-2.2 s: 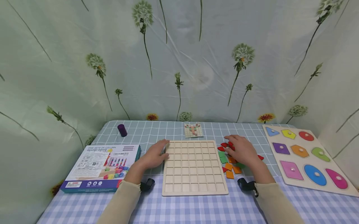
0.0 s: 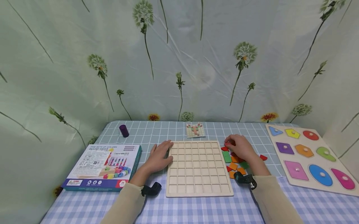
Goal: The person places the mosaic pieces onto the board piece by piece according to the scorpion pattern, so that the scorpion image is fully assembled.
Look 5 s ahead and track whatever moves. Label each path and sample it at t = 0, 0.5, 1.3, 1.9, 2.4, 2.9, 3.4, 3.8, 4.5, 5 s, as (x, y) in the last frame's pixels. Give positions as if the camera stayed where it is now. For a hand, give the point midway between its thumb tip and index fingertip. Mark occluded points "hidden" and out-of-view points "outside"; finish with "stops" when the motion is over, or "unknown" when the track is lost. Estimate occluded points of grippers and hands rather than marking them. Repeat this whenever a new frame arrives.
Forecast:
red quarter-circle tile: (227, 144) (226, 140) (212, 142) (209, 145) stops
right hand: (225, 144) (223, 140) (211, 141) (207, 144) (207, 145) (216, 141) (237, 140) (240, 147) (241, 148) (232, 146)

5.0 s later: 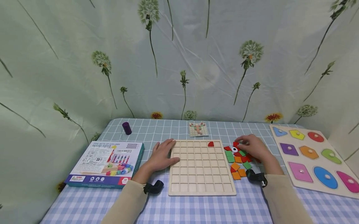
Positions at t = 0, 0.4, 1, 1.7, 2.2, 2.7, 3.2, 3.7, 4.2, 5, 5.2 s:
red quarter-circle tile: (236, 144) (229, 145) (230, 145) (230, 140) (222, 145) (219, 148) stops
right hand: (235, 146) (230, 145) (230, 145) (230, 138) (221, 144) (218, 148) (217, 147) (225, 144) (231, 151) stops

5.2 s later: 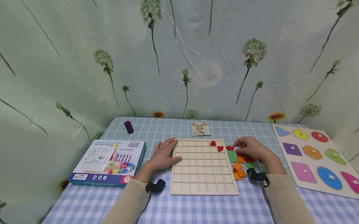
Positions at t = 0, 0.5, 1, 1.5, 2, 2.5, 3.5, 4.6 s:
white eye tile: (236, 149) (232, 145) (218, 139) (202, 139) (193, 142) stops
right hand: (233, 150) (229, 145) (217, 139) (200, 138) (192, 141) (188, 143) (194, 143) (234, 147)

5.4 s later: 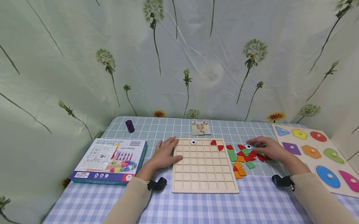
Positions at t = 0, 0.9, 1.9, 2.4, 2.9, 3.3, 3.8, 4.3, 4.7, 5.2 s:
white eye tile: (248, 146) (251, 147) (235, 135) (219, 137) (211, 138) (207, 140) (206, 142) stops
right hand: (248, 147) (249, 149) (230, 137) (216, 138) (207, 136) (205, 137) (204, 140) (205, 140) (212, 136) (224, 138)

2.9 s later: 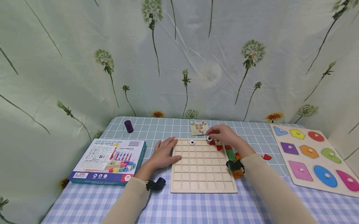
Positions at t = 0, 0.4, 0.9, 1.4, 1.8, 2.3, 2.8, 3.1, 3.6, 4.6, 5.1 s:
right hand: (206, 136) (204, 137) (203, 141) (204, 140) (211, 136) (223, 138) (225, 146) (226, 147) (227, 148) (227, 153) (226, 146)

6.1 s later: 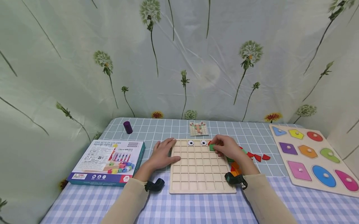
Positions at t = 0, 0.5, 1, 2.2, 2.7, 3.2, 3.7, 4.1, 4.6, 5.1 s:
red quarter-circle tile: hidden hidden hidden (225, 143) (227, 143) (228, 141) (228, 140) (224, 140) (217, 142) (208, 146)
right hand: (211, 147) (210, 149) (210, 149) (223, 142) (224, 144) (225, 142) (225, 139) (222, 138) (215, 140) (206, 144)

